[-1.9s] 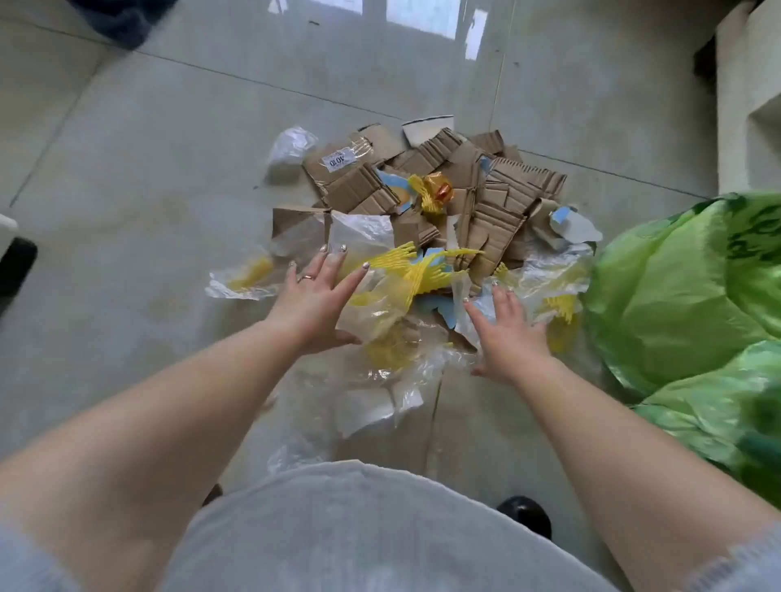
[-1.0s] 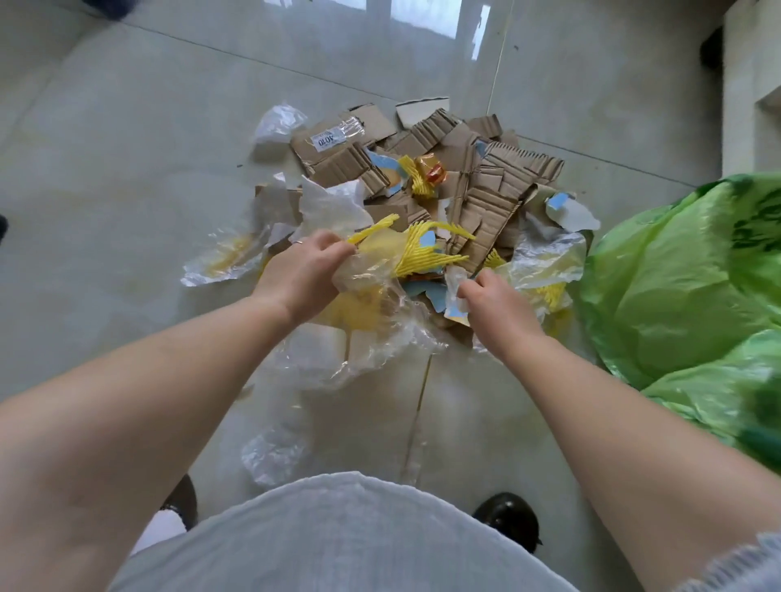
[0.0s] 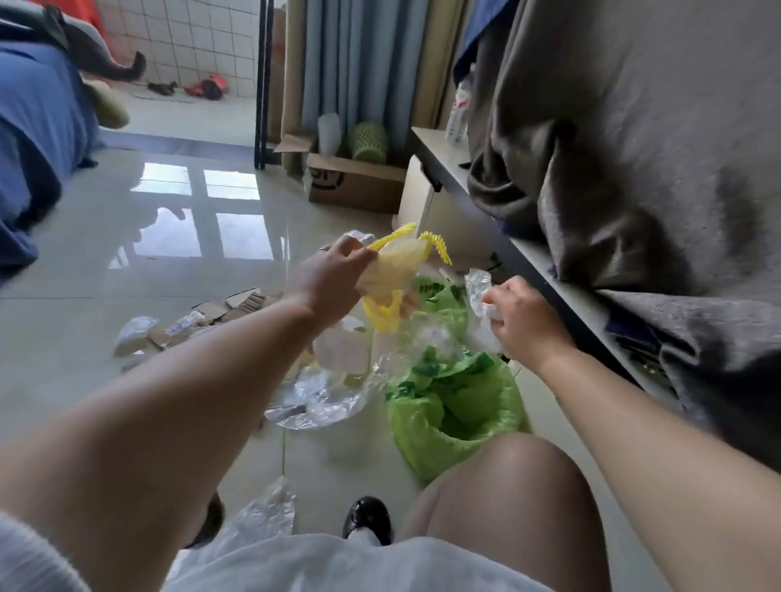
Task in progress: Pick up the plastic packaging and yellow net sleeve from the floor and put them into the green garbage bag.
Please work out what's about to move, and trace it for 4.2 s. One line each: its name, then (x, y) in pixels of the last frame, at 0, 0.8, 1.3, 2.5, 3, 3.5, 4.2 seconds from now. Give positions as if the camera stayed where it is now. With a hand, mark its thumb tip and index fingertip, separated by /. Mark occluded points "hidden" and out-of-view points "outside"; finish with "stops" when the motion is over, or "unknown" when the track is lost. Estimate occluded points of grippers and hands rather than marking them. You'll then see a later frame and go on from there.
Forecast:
clear plastic bundle with yellow netting: (384, 287) (462, 376) (444, 370) (452, 371) (445, 368) (448, 372) hidden
crumpled clear plastic film: (476, 311) (467, 386) (455, 391) (455, 385) (451, 379) hidden hidden
left hand: (361, 287)/(373, 252) (443, 396)/(457, 355) (445, 409)/(454, 375) (425, 419)/(414, 382) (436, 399)/(447, 370) (433, 389)/(444, 358) (226, 376)/(230, 323)
right hand: (496, 317)/(485, 303) (462, 402)/(479, 361) (453, 425)/(462, 380) (434, 449)/(423, 415) (447, 412)/(450, 378) (451, 408)/(446, 381) (309, 397)/(303, 356)

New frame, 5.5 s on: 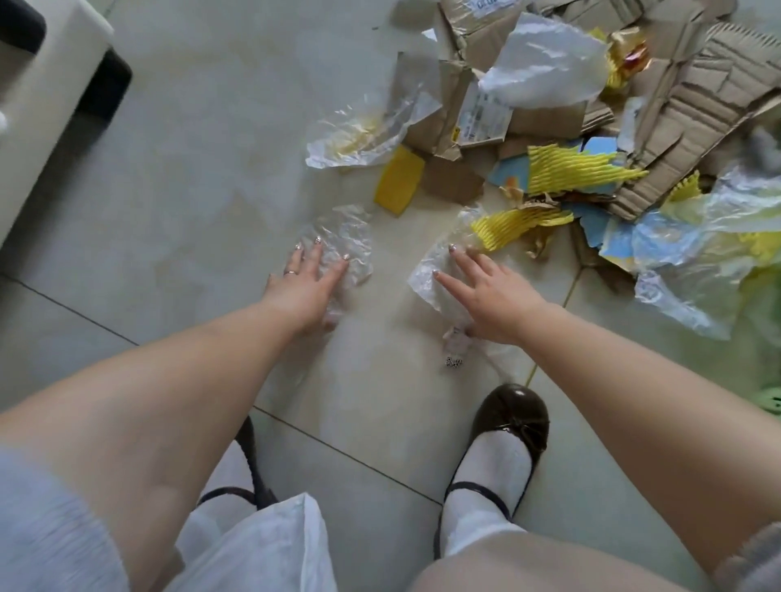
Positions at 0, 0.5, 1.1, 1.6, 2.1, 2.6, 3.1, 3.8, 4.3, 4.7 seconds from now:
clear plastic wrapper bunch: (339, 248) (380, 250) (370, 245) (379, 236) (394, 254) (427, 253) (454, 224) outside outside outside
clear wrapper with yellow net pieces: (445, 269) (442, 304) (475, 254) (472, 282) (524, 217) (525, 227) (562, 228) outside outside outside
yellow-stained clear wrapper: (360, 134) (360, 134) (360, 134) (382, 126) (382, 193) (413, 194) (440, 156) hidden outside outside
yellow foam net sleeve: (399, 179) (399, 179) (399, 179) (399, 179) (414, 214) (424, 217) (443, 209) outside hidden hidden
left hand: (334, 318)/(342, 255) (353, 268)/(365, 257) (370, 196)/(370, 194) (371, 182)/(369, 175) (385, 249)/(400, 201) (406, 232)/(417, 223) (442, 210)/(450, 193) outside outside outside
right hand: (463, 319)/(435, 264) (465, 307)/(439, 283) (492, 265)/(484, 266) (506, 263)/(486, 245) (538, 231)/(549, 166) (566, 217)/(562, 195) (613, 240)/(619, 200) outside outside outside

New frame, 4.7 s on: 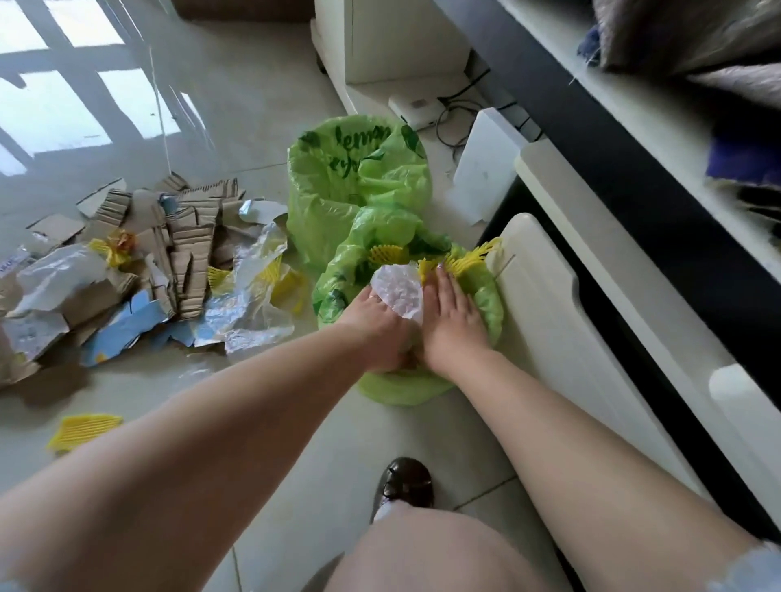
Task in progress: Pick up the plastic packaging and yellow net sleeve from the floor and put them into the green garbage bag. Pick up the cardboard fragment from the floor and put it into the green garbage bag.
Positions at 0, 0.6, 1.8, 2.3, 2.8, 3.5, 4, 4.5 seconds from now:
clear wrapper with yellow net pieces: (437, 275) (425, 297) hidden hidden hidden hidden hidden hidden
stack of brown corrugated cardboard: (192, 254) (192, 254) (192, 254) (192, 254) (192, 254) (173, 277) (164, 234) (241, 117)
blue and brown cardboard scraps: (126, 327) (126, 327) (126, 327) (126, 327) (126, 327) (124, 285) (41, 218) (43, 11)
left hand: (415, 351)/(416, 314) (410, 347)/(404, 332) outside (123, 319)/(103, 269) (167, 323)/(145, 272) (117, 298)/(118, 261) (25, 252)/(20, 196) (72, 94)/(47, 2)
right hand: (413, 336)/(431, 272) (424, 342)/(424, 295) (68, 226)/(11, 147) (199, 249)/(158, 243) (194, 268)/(159, 259) (192, 269)/(170, 264) (175, 217)/(176, 222) (283, 101)/(255, 81)

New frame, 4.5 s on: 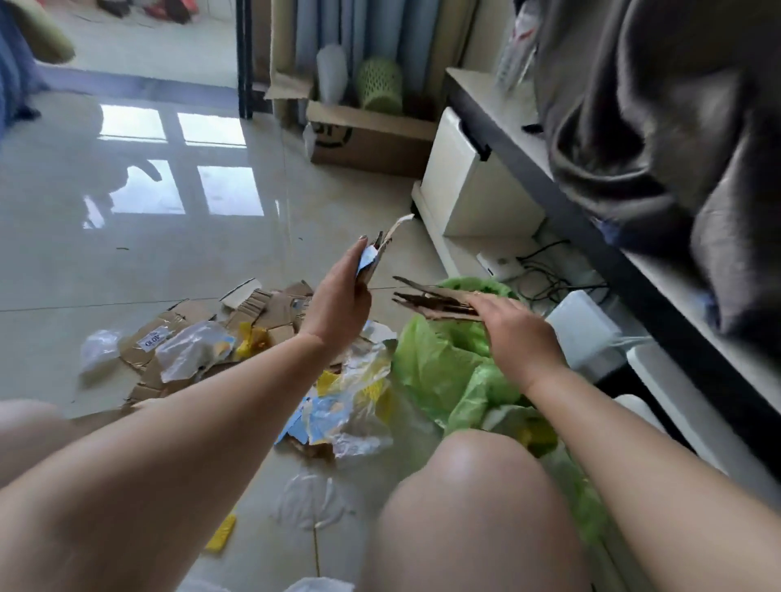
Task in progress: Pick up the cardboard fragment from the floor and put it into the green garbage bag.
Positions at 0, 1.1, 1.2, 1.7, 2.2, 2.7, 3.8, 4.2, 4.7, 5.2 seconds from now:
stack of brown corrugated cardboard: (439, 300) (470, 319) (464, 321) stops
blue and brown cardboard scraps: (376, 250) (464, 303) (455, 285) hidden hidden hidden hidden hidden hidden hidden
large torn cardboard pieces: (328, 313) (328, 313) (328, 313) (328, 313) (328, 313) (328, 313) (315, 331) (307, 325) (328, 279) (477, 229)
folded cardboard pieces with white label: (306, 333) (306, 333) (306, 333) (306, 333) (306, 333) (306, 333) (285, 324) (277, 313) (246, 257) (396, 242)
left hand: (358, 286)/(362, 235) (462, 309)/(453, 282) (461, 312)/(456, 286) (334, 320)/(336, 310) (302, 322)/(276, 303) (327, 327)/(283, 304) (292, 341)/(284, 311) (266, 323)/(266, 299) (244, 267)/(242, 261) (390, 242)/(388, 226)
right hand: (495, 311)/(468, 289) (488, 315)/(487, 296) (484, 319)/(482, 301) (414, 299)/(408, 282) (338, 300)/(342, 285) (329, 316)/(350, 294) (317, 325)/(332, 320) (319, 319)/(318, 314) (344, 277)/(346, 270) (501, 245)/(506, 240)

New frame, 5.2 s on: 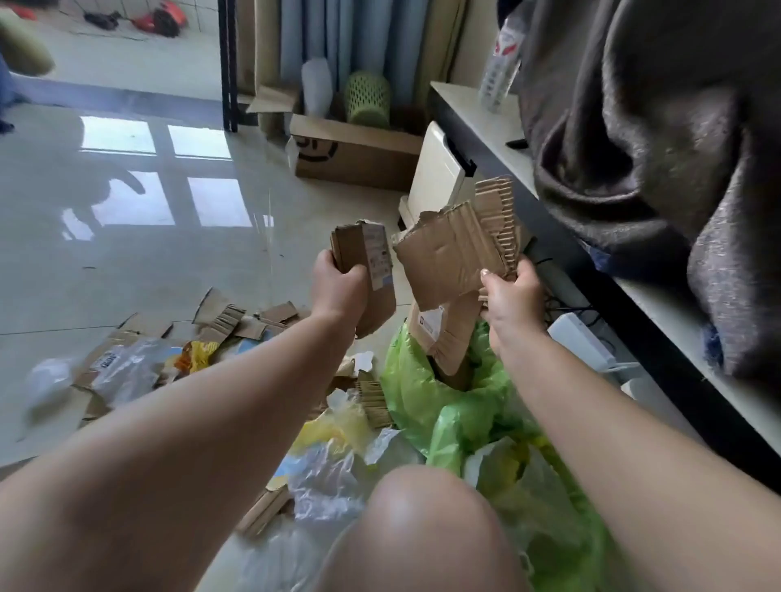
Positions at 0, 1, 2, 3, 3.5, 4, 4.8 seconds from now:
large torn cardboard pieces: (458, 254) (517, 271) (460, 336) stops
folded cardboard pieces with white label: (366, 271) (452, 276) (444, 336) stops
bent brown cardboard piece: hidden hidden hidden (329, 387) (329, 383) (262, 352) (276, 361)
square corrugated cardboard with scraps: (372, 400) (372, 400) (372, 400) (372, 400) (368, 411) (340, 345) (321, 356)
left hand: (359, 270)/(358, 253) (454, 290)/(456, 269) (447, 310)/(440, 304) (320, 384)/(300, 372) (320, 393)/(315, 388) (248, 358)/(242, 357) (251, 367)/(246, 363)
right hand: (483, 273)/(487, 269) (536, 291)/(548, 278) (468, 342)/(461, 324) (378, 385)/(362, 364) (361, 411)/(365, 382) (343, 339)/(346, 345) (313, 351)/(334, 346)

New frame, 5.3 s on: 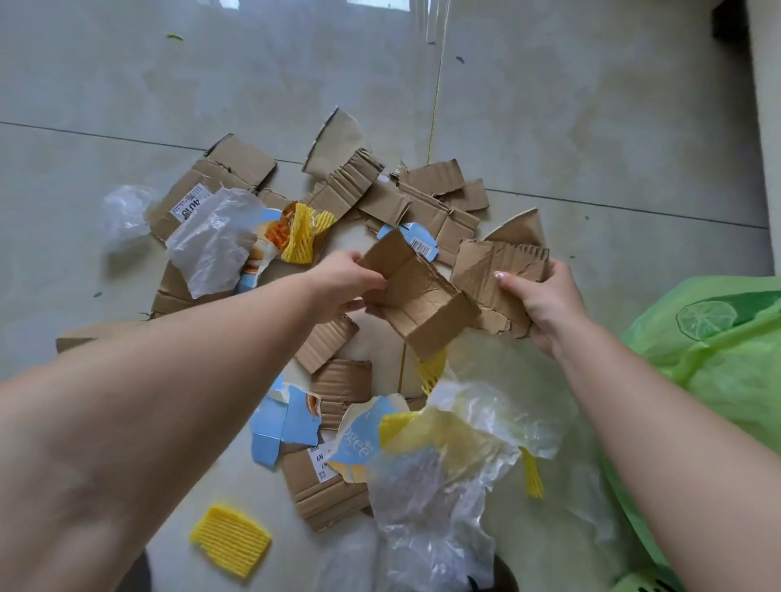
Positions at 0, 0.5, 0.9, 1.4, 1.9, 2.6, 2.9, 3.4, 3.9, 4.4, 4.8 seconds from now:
bent brown cardboard piece: (415, 293) (363, 222) (356, 239) (356, 241) (354, 243) (395, 154) (573, 130) hidden hidden hidden outside
square corrugated cardboard with scraps: (498, 286) (463, 228) (442, 245) (439, 243) (437, 244) (525, 261) outside hidden hidden outside outside
left hand: (386, 286)/(382, 271) (348, 183)/(365, 173) (362, 188)/(381, 187) (364, 190)/(383, 189) (361, 198)/(383, 193) (363, 130)/(350, 110) (480, 109)/(451, 17) unknown
right hand: (491, 275)/(522, 264) (454, 222)/(470, 205) (431, 241)/(443, 212) (430, 243)/(437, 203) (430, 235)/(454, 193) (524, 248)/(554, 244) outside unknown

